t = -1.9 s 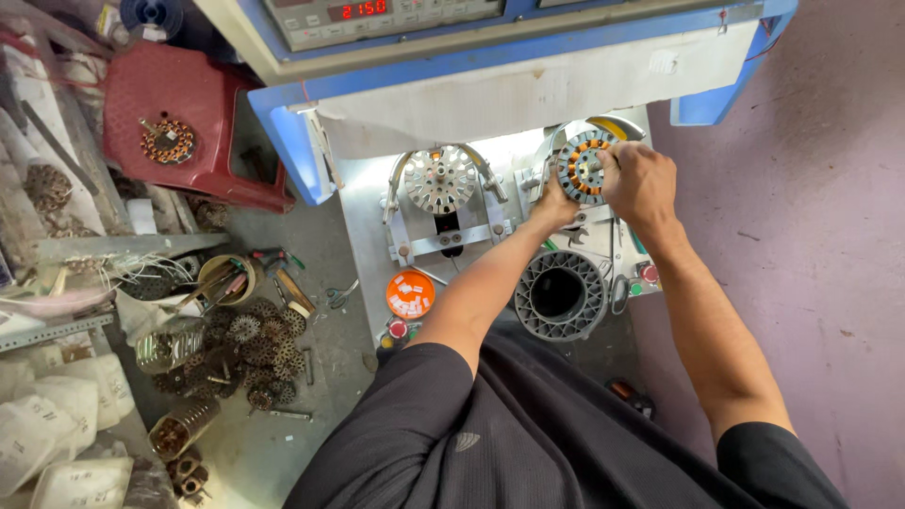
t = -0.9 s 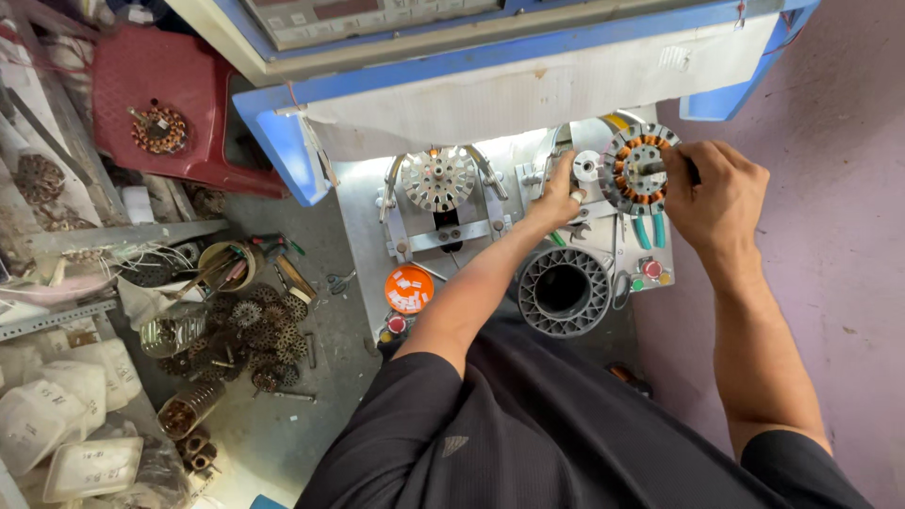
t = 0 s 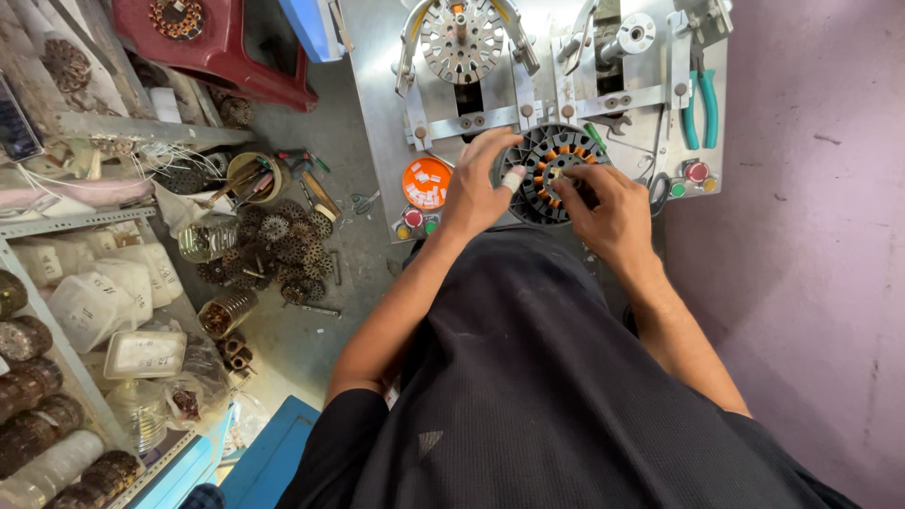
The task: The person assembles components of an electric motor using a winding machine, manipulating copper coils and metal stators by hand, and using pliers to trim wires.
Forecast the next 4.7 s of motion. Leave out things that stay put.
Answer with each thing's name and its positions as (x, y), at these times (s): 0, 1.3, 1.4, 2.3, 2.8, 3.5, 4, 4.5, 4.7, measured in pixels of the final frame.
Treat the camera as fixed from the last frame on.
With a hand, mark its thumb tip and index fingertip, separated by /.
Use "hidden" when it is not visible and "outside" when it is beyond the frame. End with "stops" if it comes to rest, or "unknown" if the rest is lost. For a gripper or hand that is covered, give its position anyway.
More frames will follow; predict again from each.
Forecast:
copper-wound stator with shaft: (560, 174) (576, 191) (576, 191) (576, 191) (583, 194) (577, 206) (515, 266) (531, 206) (546, 198)
left hand: (521, 169)/(519, 140) (540, 209)/(537, 204) (513, 245)/(508, 243) (478, 382)/(500, 359) (581, 222)/(576, 181) (557, 221)/(558, 212) (472, 261)/(473, 251) (505, 216)/(526, 154) (518, 213)/(538, 156)
right hand: (558, 186)/(571, 169) (613, 200)/(625, 178) (631, 190)/(643, 172) (593, 209)/(600, 201) (653, 283)/(659, 276) (647, 245)/(665, 220) (500, 334)/(543, 205) (510, 258)/(544, 159) (519, 252)/(570, 144)

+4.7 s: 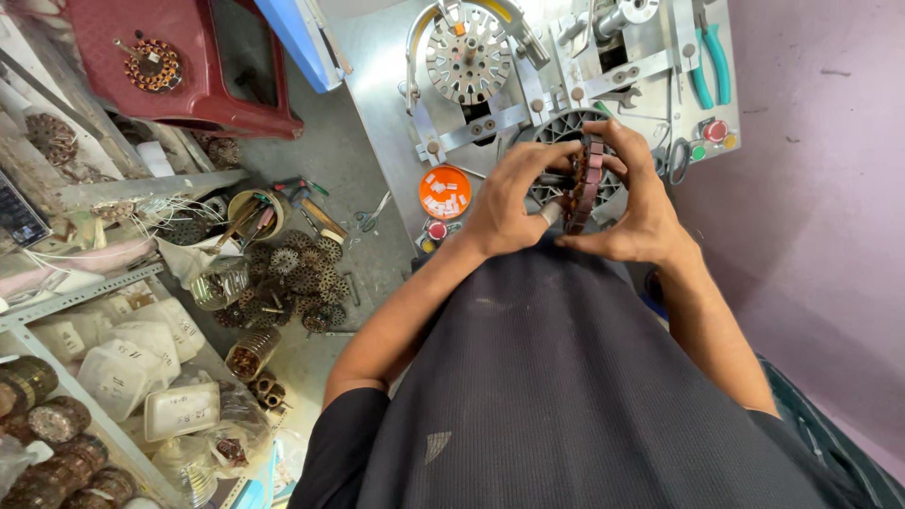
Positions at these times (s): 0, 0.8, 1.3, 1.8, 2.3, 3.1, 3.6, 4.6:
copper-wound stator with shaft: (584, 185) (582, 176) (582, 186) (582, 179) (575, 172) (586, 161) stops
left hand: (556, 206)/(573, 144) (549, 186)/(563, 163) (558, 194)/(561, 173) (504, 201)/(503, 187) (427, 199)/(424, 198) (409, 213)/(407, 214) (410, 219)/(407, 219) (551, 173)/(555, 160)
right hand: (562, 245)/(609, 126) (559, 242)/(609, 104) (564, 250)/(611, 117) (566, 238)/(601, 119) (562, 223)/(578, 132) (571, 214)/(599, 109) (575, 221)/(591, 106) (597, 183)/(609, 142)

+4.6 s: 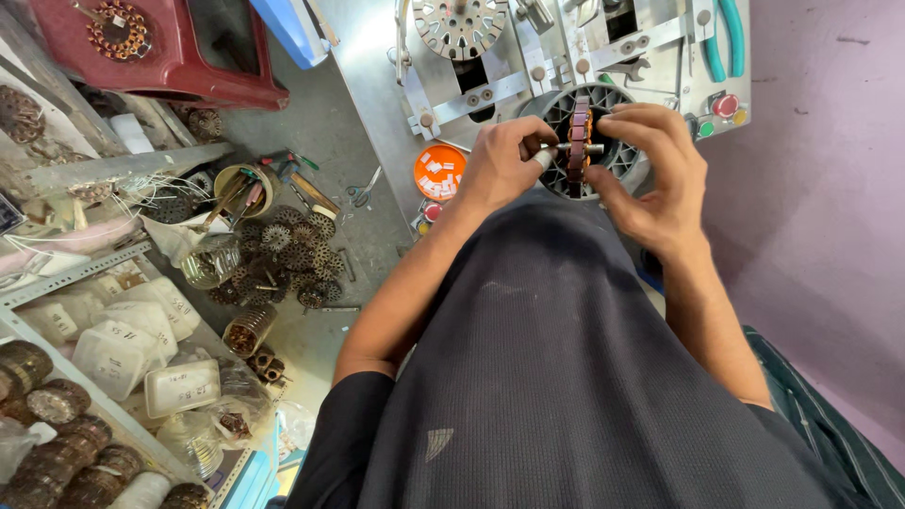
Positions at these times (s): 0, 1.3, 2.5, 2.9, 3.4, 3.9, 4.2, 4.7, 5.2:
copper-wound stator with shaft: (580, 146) (585, 139) (593, 136) (595, 136) (587, 138) (595, 137) (589, 133) (587, 128) (579, 127)
left hand: (546, 154)/(550, 140) (548, 153)/(560, 150) (592, 146)/(592, 134) (588, 152)/(598, 140) (585, 164)/(586, 142) (588, 155)/(583, 150) (581, 153)/(583, 143) (581, 145)/(581, 135) (578, 144)/(577, 132)
right hand: (593, 169)/(607, 126) (602, 164)/(607, 159) (634, 137)/(636, 131) (640, 124)/(653, 107) (640, 126)/(662, 112) (648, 101)/(673, 90) (650, 127)/(659, 112) (600, 132)/(604, 119) (598, 145)/(600, 136)

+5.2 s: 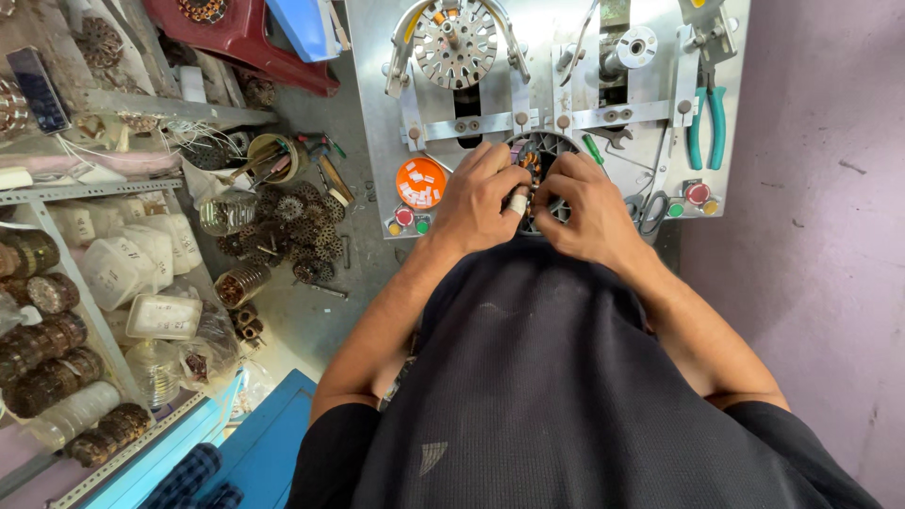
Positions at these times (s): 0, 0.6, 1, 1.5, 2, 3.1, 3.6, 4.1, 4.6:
left hand: (522, 191)/(523, 180) (521, 192)/(523, 182) (520, 192)/(522, 182) (522, 193)/(524, 182) (522, 192)/(524, 182) (536, 155)/(545, 150) (530, 176)/(531, 165) (495, 177)/(497, 171) (501, 204)/(503, 184)
right hand: (543, 197)/(546, 189) (545, 197)/(546, 190) (545, 196)/(547, 188) (545, 196)/(547, 188) (547, 191)/(550, 183) (544, 205)/(547, 193) (546, 185)/(559, 168) (537, 185)/(548, 176) (509, 230)/(554, 168)

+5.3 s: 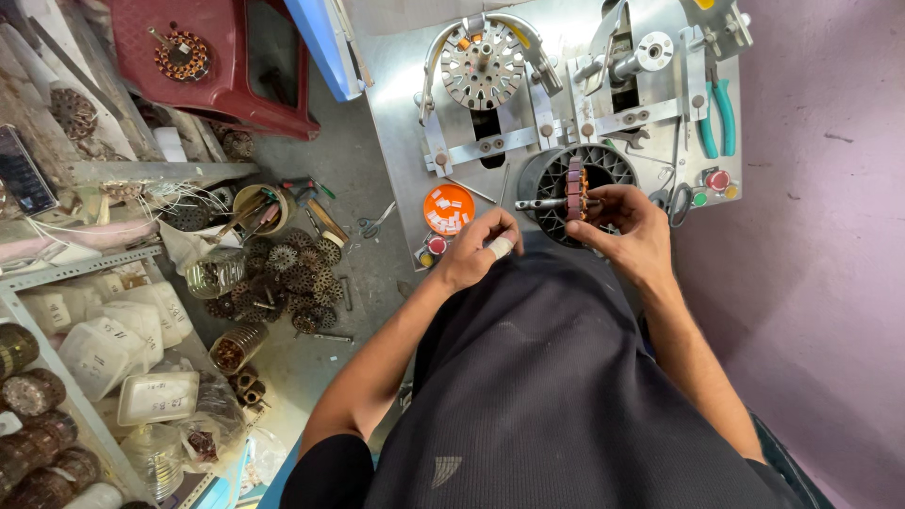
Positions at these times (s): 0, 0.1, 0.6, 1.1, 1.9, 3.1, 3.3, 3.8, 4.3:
copper-wound stator with shaft: (575, 199) (580, 197) (588, 193) (589, 192) (589, 196) (610, 187) (611, 198) (612, 196) (601, 190)
left hand: (514, 236)/(514, 237) (513, 238)/(514, 237) (469, 246)/(471, 239) (477, 251)/(480, 245) (548, 203)/(551, 201) (614, 208)/(620, 198) (600, 208)/(613, 195) (601, 218)/(603, 204) (594, 217)/(592, 208)
right hand: (573, 225)/(591, 193) (576, 223)/(593, 193) (577, 228)/(614, 184) (550, 260)/(532, 248) (614, 216)/(616, 215) (683, 205)/(696, 202) (666, 216)/(662, 214) (672, 190)/(676, 176) (666, 188)/(683, 188)

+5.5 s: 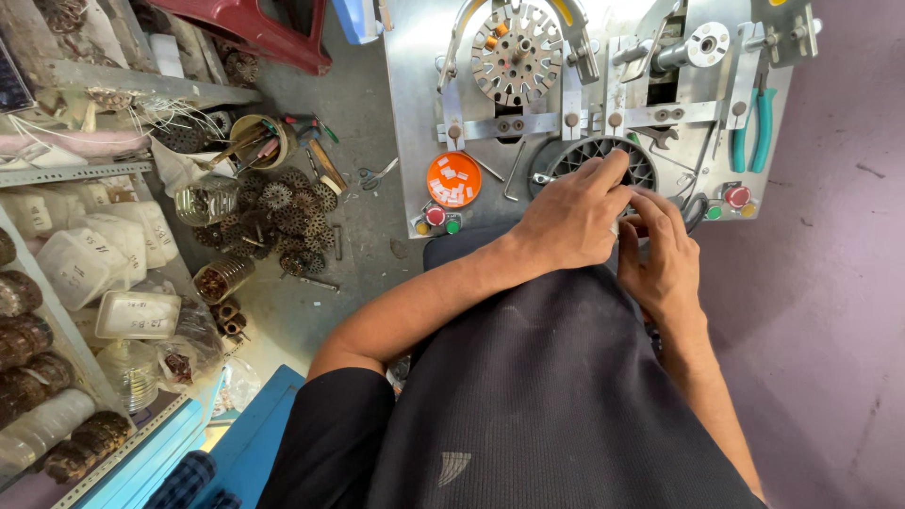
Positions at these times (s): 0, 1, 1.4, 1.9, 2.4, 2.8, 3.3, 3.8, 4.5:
right hand: (629, 226)/(634, 204) (633, 216)/(638, 208) (630, 226)/(634, 218) (632, 220)/(635, 213) (629, 223)/(632, 213) (629, 222)/(635, 211) (629, 221)/(635, 214) (642, 218)/(652, 211) (649, 203)/(661, 199)

